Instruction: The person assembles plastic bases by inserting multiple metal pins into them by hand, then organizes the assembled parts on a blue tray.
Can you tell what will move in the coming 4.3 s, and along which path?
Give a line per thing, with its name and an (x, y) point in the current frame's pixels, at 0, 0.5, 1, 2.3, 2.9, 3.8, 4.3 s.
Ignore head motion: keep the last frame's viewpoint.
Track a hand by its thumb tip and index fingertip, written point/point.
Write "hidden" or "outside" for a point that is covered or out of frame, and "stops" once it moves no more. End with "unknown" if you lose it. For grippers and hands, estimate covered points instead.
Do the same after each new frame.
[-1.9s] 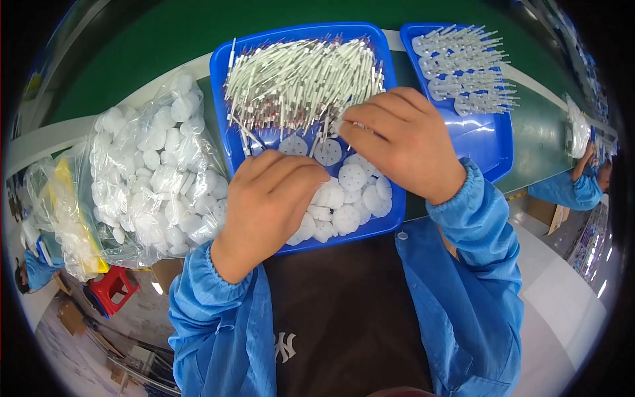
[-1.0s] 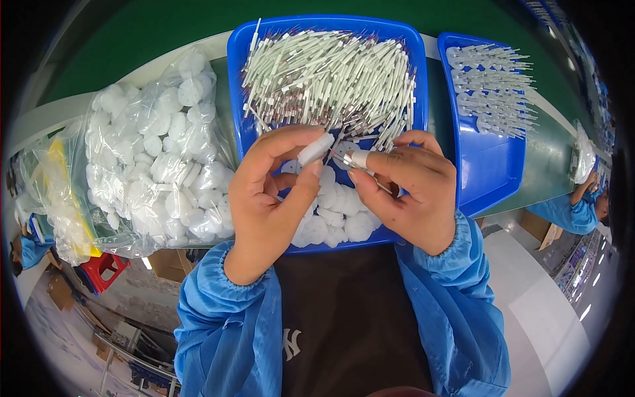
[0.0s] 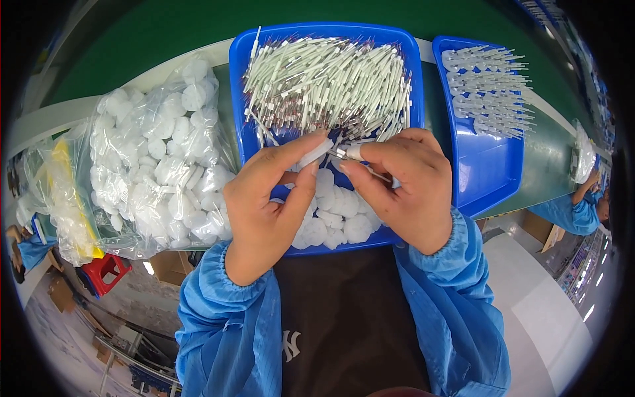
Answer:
white round plastic base: (315, 154) (316, 165) (334, 173) (362, 189) (367, 187) (270, 189) (271, 182)
white-sleeved metal pin: (363, 165) (343, 159) (364, 175) hidden hidden (284, 232) (293, 217)
left hand: (312, 166)/(315, 136) (313, 179)/(316, 146) (337, 195)/(327, 150) (344, 204)/(362, 168) (340, 207)/(363, 173) (269, 193)/(274, 166) (275, 188)/(277, 157)
right hand: (348, 169)/(356, 159) (346, 175)/(354, 162) (352, 180)/(363, 160) (364, 203)/(372, 165) (374, 188)/(376, 177) (364, 166)/(353, 156) (347, 147)/(339, 143)

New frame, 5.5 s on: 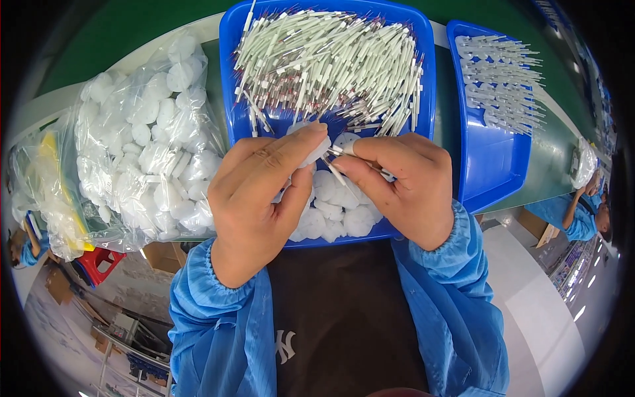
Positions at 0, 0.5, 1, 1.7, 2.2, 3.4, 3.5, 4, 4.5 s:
white round plastic base: (316, 150) (315, 155) (342, 162) (311, 184) (269, 165) (305, 139) (305, 139) (297, 138) (303, 145)
white-sleeved metal pin: (336, 175) hidden hidden (324, 230) (293, 211) (330, 185) (330, 185) (313, 180) (328, 187)
white-sleeved metal pin: (367, 165) (366, 160) (353, 187) (332, 230) (303, 198) (342, 163) (342, 163) (327, 168) hidden
white-sleeved metal pin: hidden hidden hidden hidden (295, 109) (371, 150) (371, 150) (350, 155) (328, 141)
left hand: (301, 167)/(317, 129) (317, 176)/(313, 132) (332, 185)/(341, 152) (315, 203)/(325, 172) (275, 175)/(278, 141) (308, 156)/(312, 115) (306, 155)/(310, 114) (297, 151)/(297, 113) (303, 163)/(305, 127)
right hand: (339, 167)/(353, 156) (339, 162)/(351, 145) (344, 175)/(356, 133) (392, 115)/(384, 101) (332, 115)/(320, 107) (352, 160)/(366, 142) (352, 159)/(366, 142) (336, 165)/(346, 144) (334, 150)/(348, 141)

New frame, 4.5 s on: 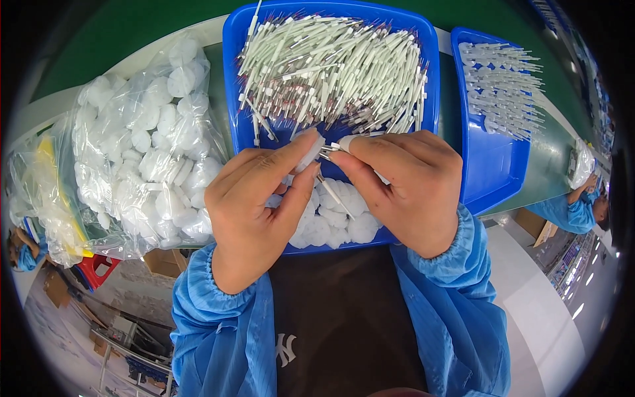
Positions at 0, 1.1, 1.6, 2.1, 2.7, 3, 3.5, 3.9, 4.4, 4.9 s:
white round plastic base: (310, 154) (352, 184) (295, 183) (294, 173) (311, 159) (315, 158) (321, 162) (346, 180) (353, 183) (304, 158)
white-sleeved metal pin: (334, 196) hidden (298, 241) (288, 232) hidden hidden hidden hidden hidden hidden
white-sleeved metal pin: hidden hidden (313, 231) (305, 220) hidden hidden hidden hidden hidden hidden
white-sleeved metal pin: (335, 150) hidden (323, 228) (317, 210) hidden hidden hidden hidden hidden hidden
white-sleeved metal pin: hidden hidden hidden (347, 186) (348, 168) (337, 157) (371, 171) hidden hidden hidden
left hand: (309, 171)/(312, 136) (337, 197)/(354, 157) (291, 199)/(298, 159) (280, 171)/(295, 139) (306, 176)/(311, 141) (304, 176)/(314, 142) (323, 188)/(314, 137) (339, 199)/(350, 155) (336, 195)/(365, 160) (290, 157)/(318, 136)
right hand: (340, 159)/(355, 150) (362, 180)/(368, 154) (342, 98)/(341, 85) (338, 188)/(341, 173) (345, 183)/(356, 166) (343, 171)/(354, 158) (351, 172)/(356, 150) (355, 189)/(358, 149) (365, 184)/(364, 157) (368, 69)/(365, 56)

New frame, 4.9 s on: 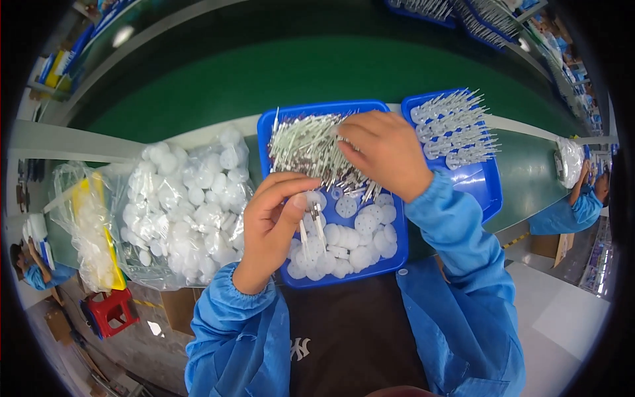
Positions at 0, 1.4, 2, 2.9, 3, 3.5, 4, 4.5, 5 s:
white round plastic base: (311, 199) (321, 156) (316, 163) (334, 183) (338, 183) (340, 198) (322, 187) (318, 184) (322, 188)
white-sleeved metal pin: hidden (353, 163) (337, 170) (343, 170) (348, 177) (348, 188) (355, 197) (345, 188) (336, 187)
left hand: (302, 198)/(317, 187) (313, 166)/(314, 147) (312, 176)/(313, 152) (322, 187)/(333, 162) (324, 190)/(336, 166) (326, 205)/(338, 183) (313, 198)/(320, 173) (311, 199)/(316, 173) (314, 203)/(321, 179)
right hand: (346, 146)/(343, 138) (355, 172)/(351, 157) (350, 182)/(347, 170) (357, 185)/(350, 171) (355, 189)/(351, 174) (352, 200)/(351, 183) (355, 206)/(351, 190) (351, 198)/(349, 184) (345, 196)/(350, 190)

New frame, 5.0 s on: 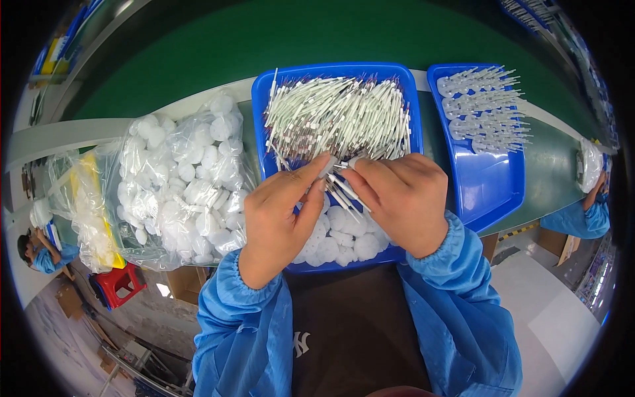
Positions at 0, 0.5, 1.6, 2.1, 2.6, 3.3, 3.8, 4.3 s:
white round plastic base: (326, 167) (341, 189) (419, 281) (447, 271) (478, 181) (475, 182) (459, 163) (462, 159)
white-sleeved metal pin: (343, 167) (358, 186) hidden hidden hidden hidden hidden hidden
left hand: (317, 184)/(326, 156) (334, 200)/(335, 170) (399, 269)/(432, 264) (427, 267)/(464, 257) (458, 181)/(486, 164) (460, 174)/(463, 167) (427, 178)/(448, 158) (326, 226)/(334, 178)
right hand: (353, 177)/(360, 172) (361, 198)/(369, 191) (416, 274)/(427, 248) (451, 255)/(450, 242) (475, 195)/(482, 187) (473, 196)/(480, 192) (464, 167)/(469, 169) (439, 168)/(446, 154)

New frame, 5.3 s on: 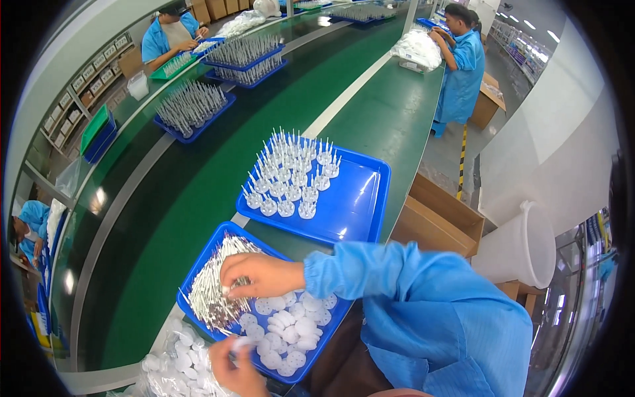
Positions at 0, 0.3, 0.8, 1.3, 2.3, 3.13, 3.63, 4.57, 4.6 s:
white round plastic base: (241, 345) (220, 296) (216, 309) (214, 313) (219, 298) (229, 298) (233, 296) (247, 296) (248, 296)
white-sleeved metal pin: hidden hidden (217, 307) (226, 307) (239, 293) (248, 284) (243, 285) hidden hidden
left hand: (238, 344)/(223, 332) (220, 298)/(211, 287) (210, 313)/(208, 298) (209, 318)/(204, 303) (224, 307)/(206, 286) (238, 305)/(221, 288) (248, 302)/(223, 287) (257, 306)/(232, 287) (257, 306)/(232, 287)
right hand: (234, 296)/(234, 294) (232, 275)/(231, 265) (230, 305)/(220, 297) (245, 301)/(233, 294) (249, 296)/(235, 288) (247, 289)/(245, 281) (250, 293)/(243, 285) (260, 296)/(244, 280) (261, 296)/(244, 280)

